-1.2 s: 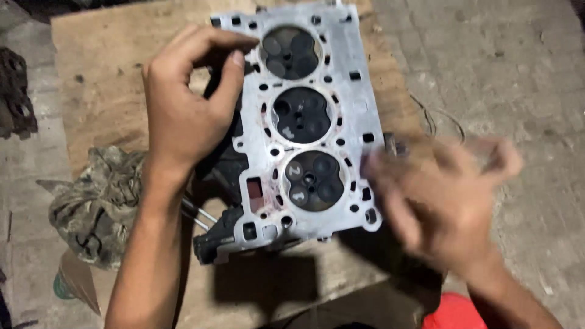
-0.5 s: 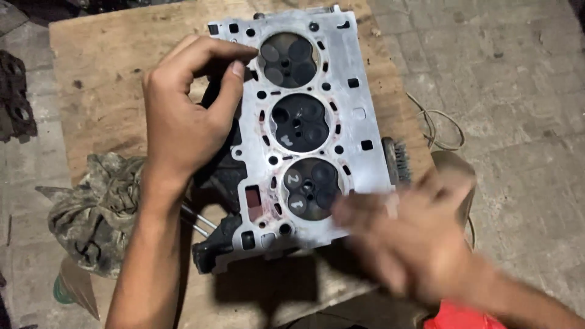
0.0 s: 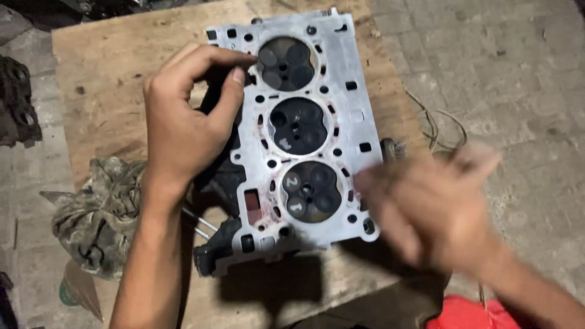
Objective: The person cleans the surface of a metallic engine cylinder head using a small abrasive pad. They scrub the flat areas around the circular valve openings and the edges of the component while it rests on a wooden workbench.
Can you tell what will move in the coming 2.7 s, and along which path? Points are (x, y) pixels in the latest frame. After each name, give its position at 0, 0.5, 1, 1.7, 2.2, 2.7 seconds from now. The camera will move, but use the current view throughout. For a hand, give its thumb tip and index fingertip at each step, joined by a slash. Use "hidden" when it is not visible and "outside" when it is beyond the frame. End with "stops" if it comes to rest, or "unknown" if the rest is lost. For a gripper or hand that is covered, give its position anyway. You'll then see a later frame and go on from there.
small dark abrasive pad: (360, 186) (366, 155) (374, 155) (367, 194) (330, 229) (323, 232)
right hand: (373, 216)/(359, 210) (381, 196)/(381, 218) (380, 191)/(380, 197) (381, 210)/(370, 205) (378, 248)/(350, 231) (361, 238)/(344, 237)

